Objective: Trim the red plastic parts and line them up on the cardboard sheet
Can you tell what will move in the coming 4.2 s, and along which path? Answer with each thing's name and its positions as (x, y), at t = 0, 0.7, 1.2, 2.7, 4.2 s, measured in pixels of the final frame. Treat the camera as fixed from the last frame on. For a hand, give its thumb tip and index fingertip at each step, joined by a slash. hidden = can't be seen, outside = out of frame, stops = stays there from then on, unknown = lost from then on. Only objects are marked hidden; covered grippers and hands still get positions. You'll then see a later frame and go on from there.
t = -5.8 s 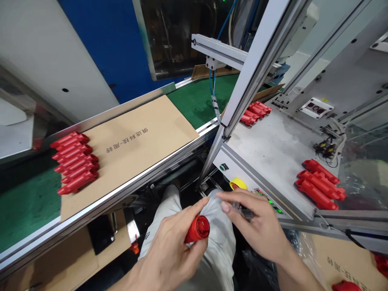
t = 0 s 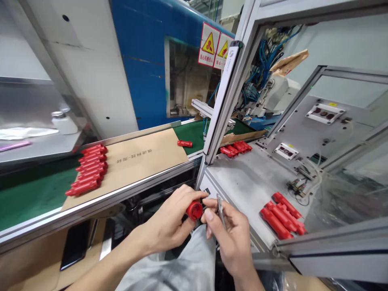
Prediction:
red plastic part: (194, 210) (196, 215) (200, 214) (184, 213) (189, 224)
metal trimming cutters: (221, 210) (222, 218) (219, 218) (220, 233) (220, 242)
left hand: (194, 213)/(209, 197) (194, 215)/(207, 194) (196, 209)/(206, 192) (183, 224)/(177, 205) (195, 227)/(179, 236)
right hand: (208, 211)/(202, 204) (206, 214)/(201, 209) (206, 215)/(202, 227) (213, 236)/(212, 216) (216, 239)/(217, 216)

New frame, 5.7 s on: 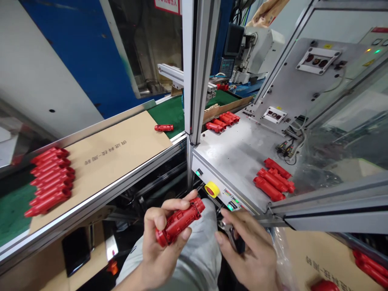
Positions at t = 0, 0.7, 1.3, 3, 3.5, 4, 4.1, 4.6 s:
red plastic part: (180, 222) (186, 230) (183, 230) (78, 139) (71, 143) stops
red plastic part: (164, 128) (164, 128) (164, 128) (164, 128) (163, 128) (164, 173) (163, 179) (179, 213)
metal trimming cutters: (229, 232) (223, 226) (218, 224) hidden hidden (202, 208) (206, 208) (213, 219)
left hand: (184, 226)/(166, 230) (193, 231)/(174, 245) (187, 233)/(169, 248) (88, 137)/(84, 136) (163, 130)/(163, 123) (171, 167)/(178, 156) (163, 169)/(179, 163) (195, 215)/(173, 210)
right hand: (225, 231)/(223, 212) (229, 227)/(218, 207) (221, 227)/(213, 208) unknown

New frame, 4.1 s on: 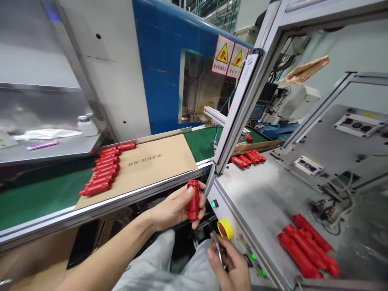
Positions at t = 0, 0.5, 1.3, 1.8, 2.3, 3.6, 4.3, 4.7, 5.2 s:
red plastic part: (193, 200) (199, 239) (197, 249) (194, 249) (192, 250) (193, 255) (183, 228) (176, 233) (178, 231)
metal trimming cutters: (218, 249) (229, 263) (223, 251) (219, 250) (236, 280) (254, 251) (226, 244) (198, 228) (199, 225)
left hand: (195, 190)/(206, 189) (212, 249)/(195, 233) (210, 246)/(193, 250) (209, 250)/(191, 245) (206, 250)/(189, 244) (205, 259)/(192, 249) (191, 230)/(191, 226) (183, 235)/(181, 228) (181, 228)/(180, 226)
right hand: (211, 250)/(210, 238) (224, 259)/(228, 237) (226, 250)/(223, 230) (223, 252)/(219, 235) (231, 273)/(229, 256) (245, 252)/(236, 236) (214, 242)/(210, 245) (185, 229)/(181, 226) (184, 225)/(179, 228)

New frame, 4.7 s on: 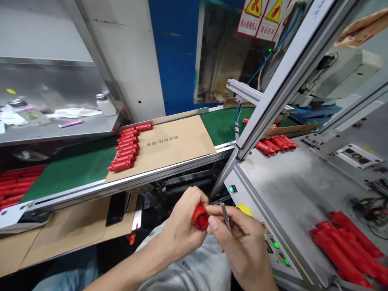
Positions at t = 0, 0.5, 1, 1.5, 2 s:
red plastic part: (200, 217) (202, 215) (201, 205) (201, 203) (192, 197)
left hand: (206, 218)/(204, 212) (204, 211)/(204, 211) (198, 200)/(212, 191) (201, 194)/(213, 189) (198, 201)/(202, 191)
right hand: (213, 217)/(206, 211) (208, 210)/(203, 212) (213, 216)/(207, 220) (211, 204)/(209, 217) (223, 210)/(217, 203)

